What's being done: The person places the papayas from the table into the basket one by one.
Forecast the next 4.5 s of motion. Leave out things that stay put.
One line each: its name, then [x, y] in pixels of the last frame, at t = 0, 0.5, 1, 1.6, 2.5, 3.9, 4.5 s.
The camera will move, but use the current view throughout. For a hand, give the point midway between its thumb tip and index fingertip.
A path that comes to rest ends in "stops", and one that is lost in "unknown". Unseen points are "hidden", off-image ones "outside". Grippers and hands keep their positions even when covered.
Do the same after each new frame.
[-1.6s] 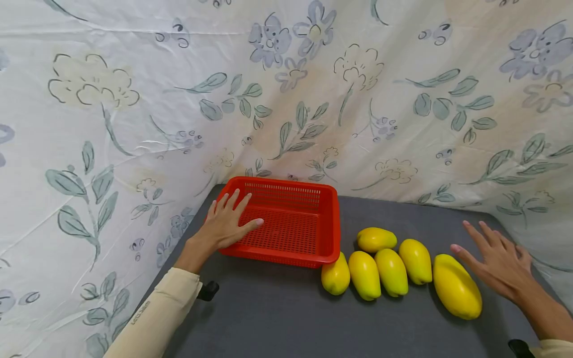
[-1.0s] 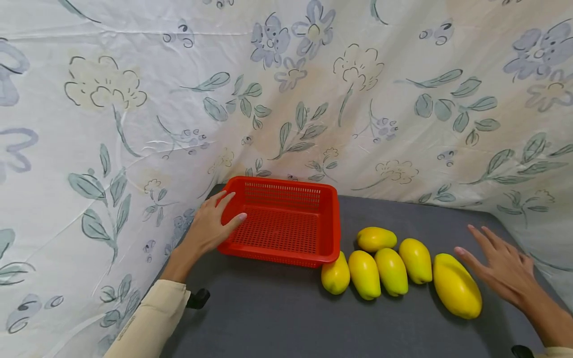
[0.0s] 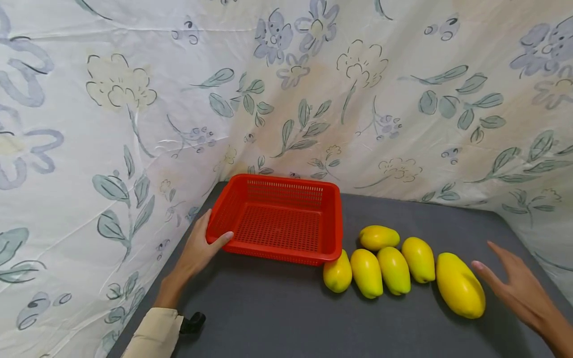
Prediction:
large yellow papaya: [460, 285] [460, 285] [459, 287] [463, 283] [437, 257] [357, 222] [335, 219]
right hand: [489, 251] [482, 271] [470, 277] [475, 271] [451, 246] [368, 213] [347, 210]

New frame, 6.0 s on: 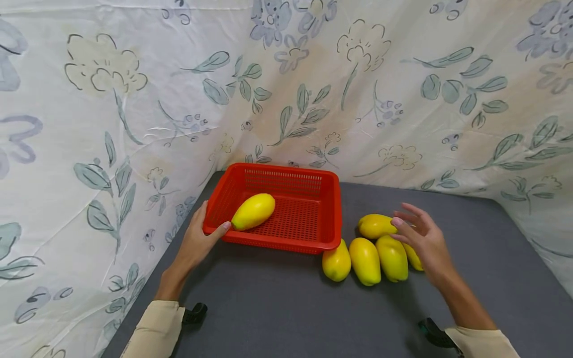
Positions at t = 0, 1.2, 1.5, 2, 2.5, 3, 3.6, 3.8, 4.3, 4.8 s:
yellow papaya: [415, 251] [415, 251] [415, 251] [415, 251] [415, 251] [418, 246] [421, 244] [422, 242] [421, 235] [408, 229]
right hand: [401, 213] [442, 226] [447, 230] [444, 236] [433, 239] [427, 239] [431, 237] [433, 235] [433, 229] [418, 221]

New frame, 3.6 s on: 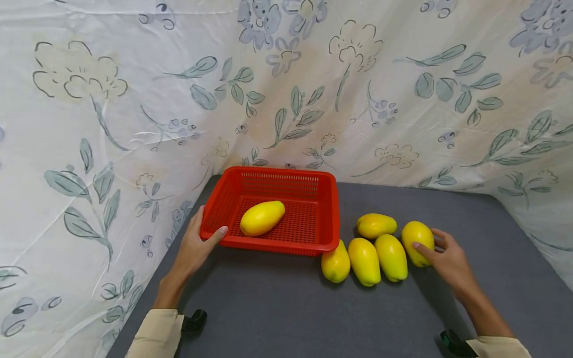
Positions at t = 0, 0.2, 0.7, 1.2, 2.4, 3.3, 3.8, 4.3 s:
yellow papaya: [418, 244] [419, 242] [418, 235] [405, 229] [362, 220] [280, 226] stops
right hand: [428, 236] [431, 235] [430, 228] [414, 221] [372, 213] [349, 209] [361, 215] [371, 221]

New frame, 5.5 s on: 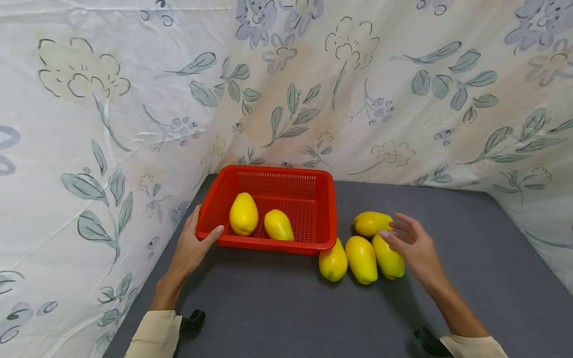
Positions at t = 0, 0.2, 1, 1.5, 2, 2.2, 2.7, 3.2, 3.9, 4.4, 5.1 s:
yellow papaya: [389, 256] [389, 256] [389, 256] [389, 256] [387, 254] [388, 254] [389, 252] [388, 244] [374, 235] [364, 227] [351, 223]
right hand: [393, 222] [398, 225] [400, 232] [396, 237] [393, 241] [391, 242] [395, 240] [394, 232] [382, 223] [373, 216] [359, 211]

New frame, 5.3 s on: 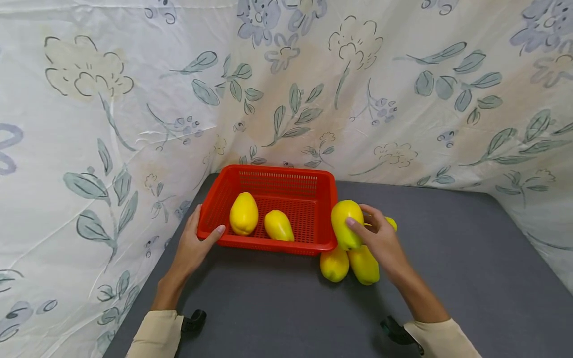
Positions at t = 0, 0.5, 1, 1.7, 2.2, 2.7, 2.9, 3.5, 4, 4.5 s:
yellow papaya: [347, 225] [339, 223] [298, 228] stops
right hand: [356, 212] [349, 210] [352, 211] [360, 219] [371, 223] [379, 227] [382, 228] [378, 234] [369, 241] [363, 246]

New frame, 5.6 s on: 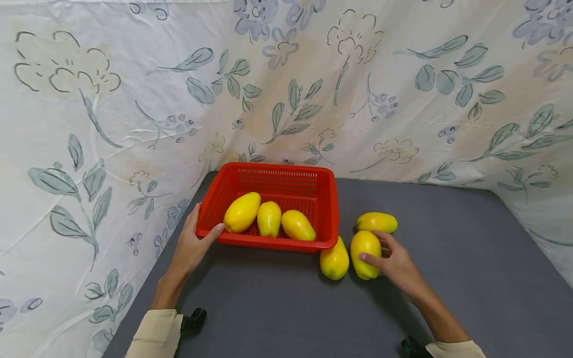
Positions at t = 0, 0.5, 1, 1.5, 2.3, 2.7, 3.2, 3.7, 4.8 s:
yellow papaya: [366, 255] [366, 248] [367, 240] [365, 236] [355, 223] [345, 222] [308, 223] stops
right hand: [367, 242] [372, 234] [375, 227] [372, 223] [363, 212] [353, 210] [347, 210] [354, 215] [356, 225]

